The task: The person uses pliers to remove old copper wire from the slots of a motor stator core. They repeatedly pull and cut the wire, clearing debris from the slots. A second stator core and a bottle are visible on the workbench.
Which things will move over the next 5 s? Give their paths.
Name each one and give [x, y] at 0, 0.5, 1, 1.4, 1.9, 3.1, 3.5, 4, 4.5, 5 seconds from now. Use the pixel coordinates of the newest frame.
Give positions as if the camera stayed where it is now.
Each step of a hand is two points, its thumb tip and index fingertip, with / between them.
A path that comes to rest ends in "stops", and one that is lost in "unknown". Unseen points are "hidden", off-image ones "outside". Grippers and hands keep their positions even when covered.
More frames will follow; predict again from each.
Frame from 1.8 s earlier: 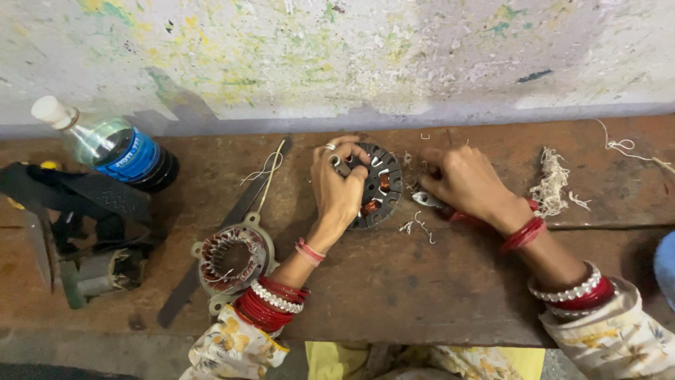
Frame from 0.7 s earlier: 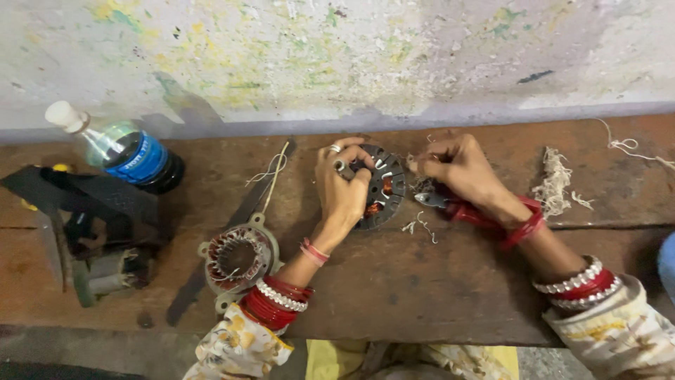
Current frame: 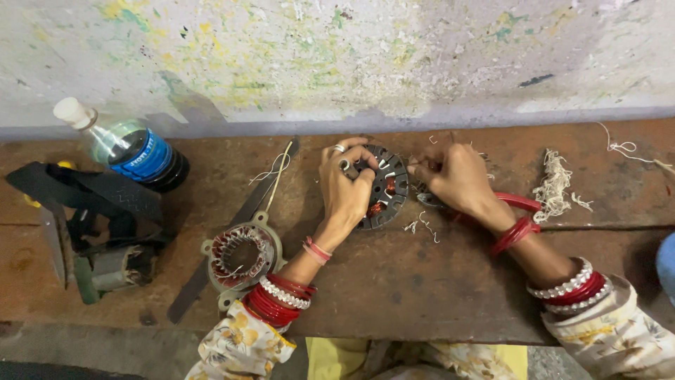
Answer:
bunch of thin copper wire: [432, 166] [441, 163] [427, 165] [433, 166] [452, 161] [440, 177] [443, 168] [445, 169] [432, 178] [432, 189]
right hand: [413, 169]/[417, 160] [417, 168]/[418, 168] [413, 164]/[402, 173] [416, 167]/[411, 178] [432, 171]/[431, 162] [414, 186]/[415, 197] [425, 181]/[432, 155] [411, 175]/[411, 168] [406, 184]/[415, 192] [422, 199]/[406, 186]

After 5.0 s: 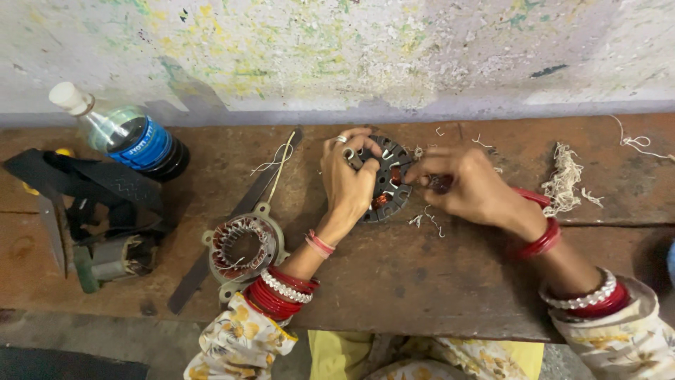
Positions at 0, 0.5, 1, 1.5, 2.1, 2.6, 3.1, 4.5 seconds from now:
bunch of thin copper wire: [437, 183] [433, 186] [435, 176] [437, 170] [439, 161] [443, 158] [443, 166] [440, 171]
left hand: [372, 164]/[375, 156] [375, 155]/[369, 146] [373, 163]/[364, 136] [379, 173]/[375, 149] [374, 171]/[373, 153] stops
right hand: [426, 193]/[410, 179] [424, 187]/[416, 174] [423, 175]/[422, 162] [421, 165]/[424, 157] [424, 158]/[428, 153] [429, 155]/[418, 161] [429, 176]/[423, 166] [415, 179]/[410, 176]

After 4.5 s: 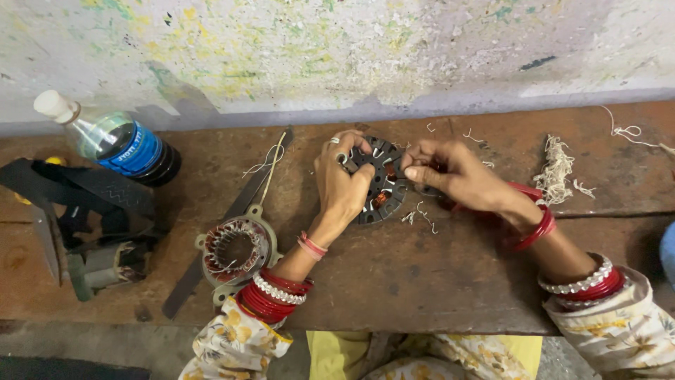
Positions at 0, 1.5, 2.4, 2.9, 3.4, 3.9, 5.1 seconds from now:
bunch of thin copper wire: [433, 167] [437, 155] [434, 160] [426, 168] [428, 165] [434, 157] [448, 152]
right hand: [409, 176]/[405, 172] [416, 157]/[424, 153] [410, 166]/[410, 171] [400, 176]/[399, 174] [411, 167]/[413, 152] [403, 164]/[399, 158] [428, 160]/[421, 155]

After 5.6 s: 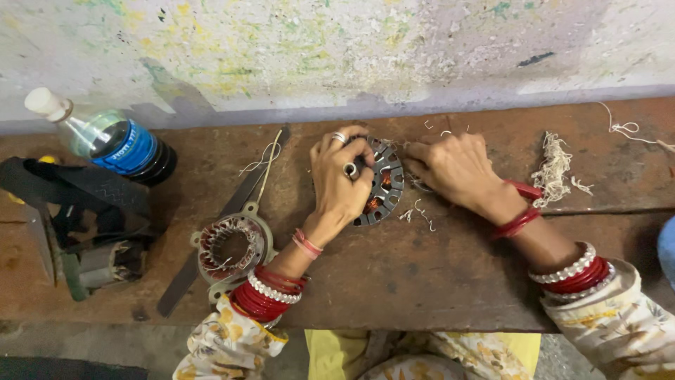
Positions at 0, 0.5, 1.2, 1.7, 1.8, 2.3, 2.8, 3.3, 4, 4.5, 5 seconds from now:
bunch of thin copper wire: [421, 164] [447, 147] [429, 150] [441, 157] [435, 162] [429, 160] [431, 157] [427, 164] [428, 159] [441, 153] [428, 161]
left hand: [363, 169]/[367, 167] [359, 164]/[359, 157] [360, 163]/[360, 157] [358, 163]/[359, 157] [359, 165]/[359, 157] [362, 167]/[364, 162] [361, 167]/[361, 161] [359, 164]/[359, 156] [364, 166]/[364, 162] [358, 162]/[360, 156] [360, 164]/[360, 158]
right hand: [410, 163]/[410, 149] [420, 151]/[415, 144] [410, 152]/[407, 158] [419, 165]/[416, 158] [420, 168]/[420, 151] [412, 159]/[413, 146] [403, 171]/[397, 168] [409, 171]/[402, 160] [414, 161]/[417, 150] [408, 157]/[403, 150] [402, 169]/[398, 169]

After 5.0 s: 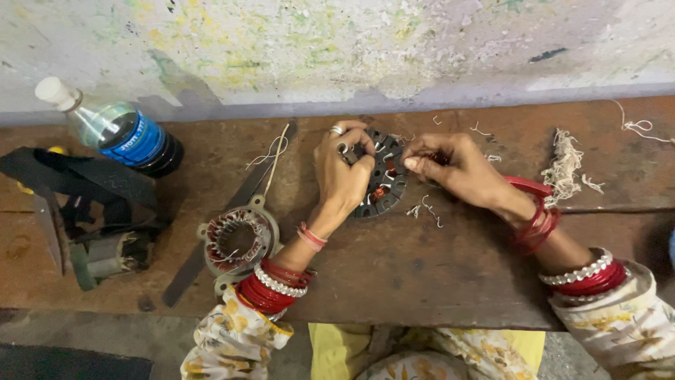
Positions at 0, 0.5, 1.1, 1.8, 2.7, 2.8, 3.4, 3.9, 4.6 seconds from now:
right hand: [408, 165]/[405, 165] [417, 168]/[412, 164] [422, 161]/[423, 148] [418, 150]/[412, 158] [414, 158]/[411, 165] [411, 166]/[409, 168] [428, 165]/[416, 151] [412, 167]/[408, 164] [422, 167]/[421, 162]

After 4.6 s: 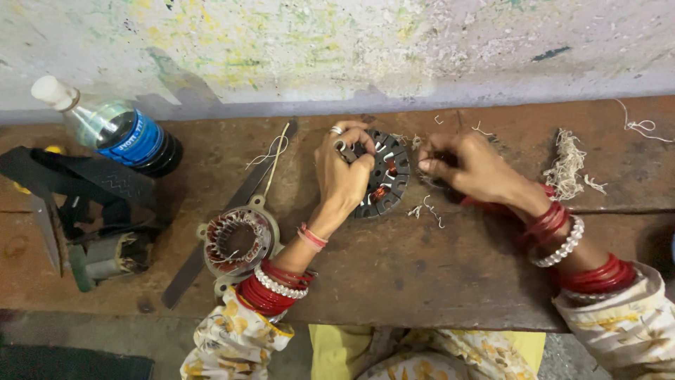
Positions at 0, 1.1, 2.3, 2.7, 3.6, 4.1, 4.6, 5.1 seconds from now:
bunch of thin copper wire: [445, 158] [431, 167] [435, 156] [450, 145] [442, 153] [450, 157] [458, 146] [448, 151]
right hand: [423, 166]/[422, 162] [405, 174]/[401, 178] [418, 156]/[421, 146] [422, 147]/[425, 141] [416, 158]/[415, 157] [426, 169]/[427, 156] [420, 156]/[428, 155] [419, 158]/[416, 159]

